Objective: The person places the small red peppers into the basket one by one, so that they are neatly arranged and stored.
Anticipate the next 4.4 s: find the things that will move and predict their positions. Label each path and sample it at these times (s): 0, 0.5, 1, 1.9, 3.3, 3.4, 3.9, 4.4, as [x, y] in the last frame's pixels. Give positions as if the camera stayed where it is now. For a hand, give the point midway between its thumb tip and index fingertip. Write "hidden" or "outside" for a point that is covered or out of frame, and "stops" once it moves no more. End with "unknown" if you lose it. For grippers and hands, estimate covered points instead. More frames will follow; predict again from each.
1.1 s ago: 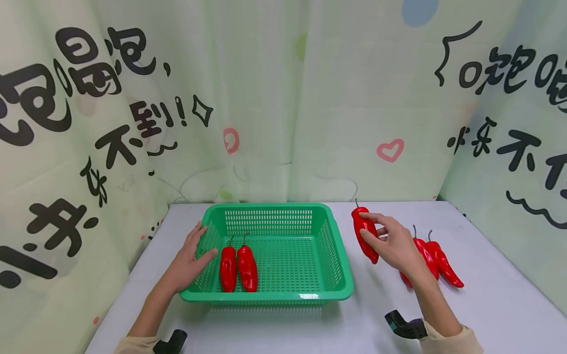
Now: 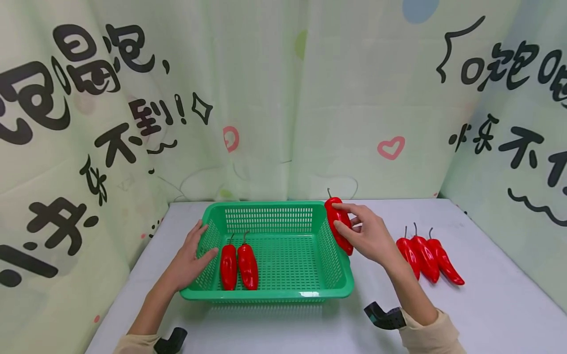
small red pepper: [338, 224] [327, 224] [318, 223] [296, 215] [271, 242] [270, 243] [268, 251] [265, 272]
right hand: [344, 217] [331, 217] [321, 215] [298, 206] [272, 232] [271, 235] [268, 245] [266, 252]

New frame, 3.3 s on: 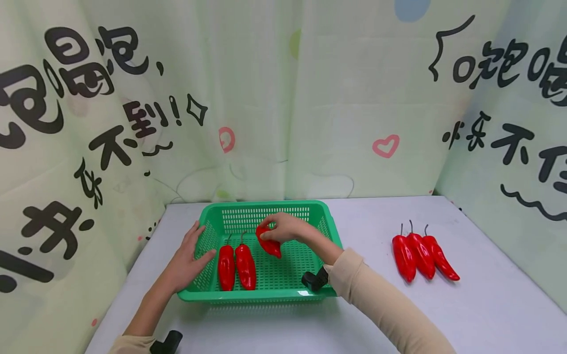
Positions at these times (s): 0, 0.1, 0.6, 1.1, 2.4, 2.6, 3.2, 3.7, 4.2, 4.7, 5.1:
small red pepper: [268, 242] [267, 243] [265, 251] [263, 272] [269, 268] stops
right hand: [269, 232] [268, 235] [265, 245] [264, 252] [277, 217] [281, 217] [292, 217] [307, 216] [318, 215] [329, 215] [338, 214]

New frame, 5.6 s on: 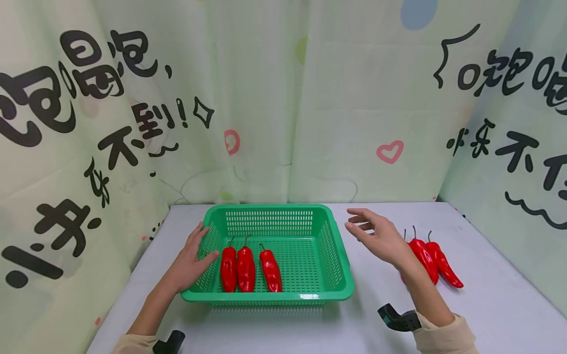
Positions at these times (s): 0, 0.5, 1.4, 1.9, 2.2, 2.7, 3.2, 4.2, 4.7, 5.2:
right hand: [353, 218] [360, 219] [379, 221] [389, 224] [396, 224] [403, 230] [406, 236] [405, 247] [404, 253] [402, 254]

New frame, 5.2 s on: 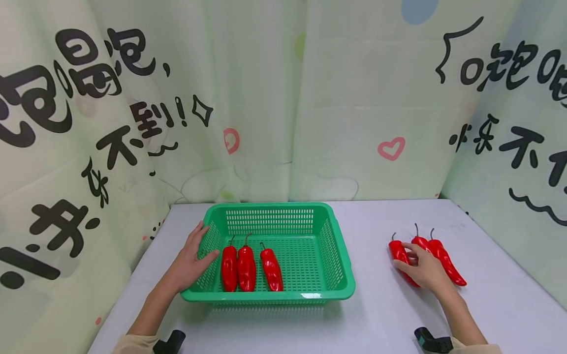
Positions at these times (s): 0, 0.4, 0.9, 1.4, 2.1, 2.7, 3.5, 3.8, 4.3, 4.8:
small red pepper: [403, 263] [402, 264] [404, 254] [403, 249] [401, 241] [397, 234] [392, 234] [390, 232] [384, 228] [377, 224]
right hand: [404, 253] [401, 252] [404, 252] [405, 246] [404, 238] [401, 233] [396, 233] [395, 232] [390, 228] [383, 224]

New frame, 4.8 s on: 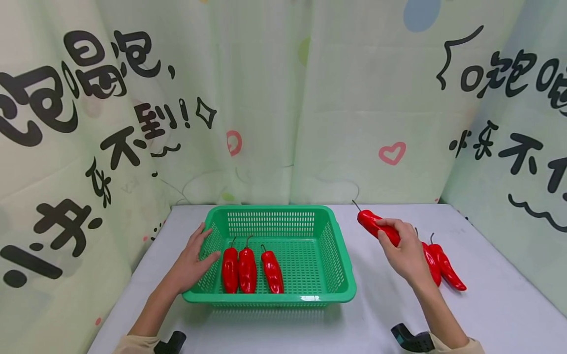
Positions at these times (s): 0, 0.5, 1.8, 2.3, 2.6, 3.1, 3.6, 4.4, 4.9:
small red pepper: [378, 227] [369, 225] [340, 229] [328, 233] [320, 234] [310, 236] [300, 243] [291, 261] [279, 263]
right hand: [384, 228] [374, 226] [345, 229] [335, 232] [326, 233] [315, 236] [305, 242] [289, 262] [284, 272]

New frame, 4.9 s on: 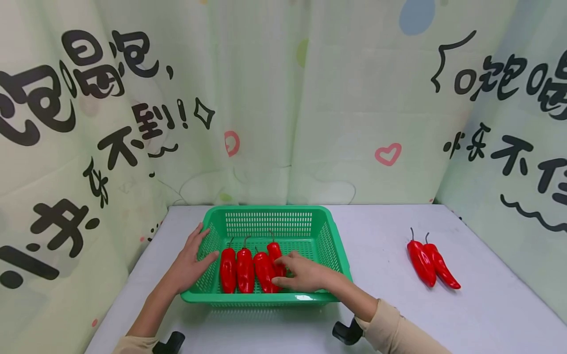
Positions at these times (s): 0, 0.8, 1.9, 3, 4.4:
right hand: [282, 272] [289, 263] [316, 244] [346, 238] [378, 239]

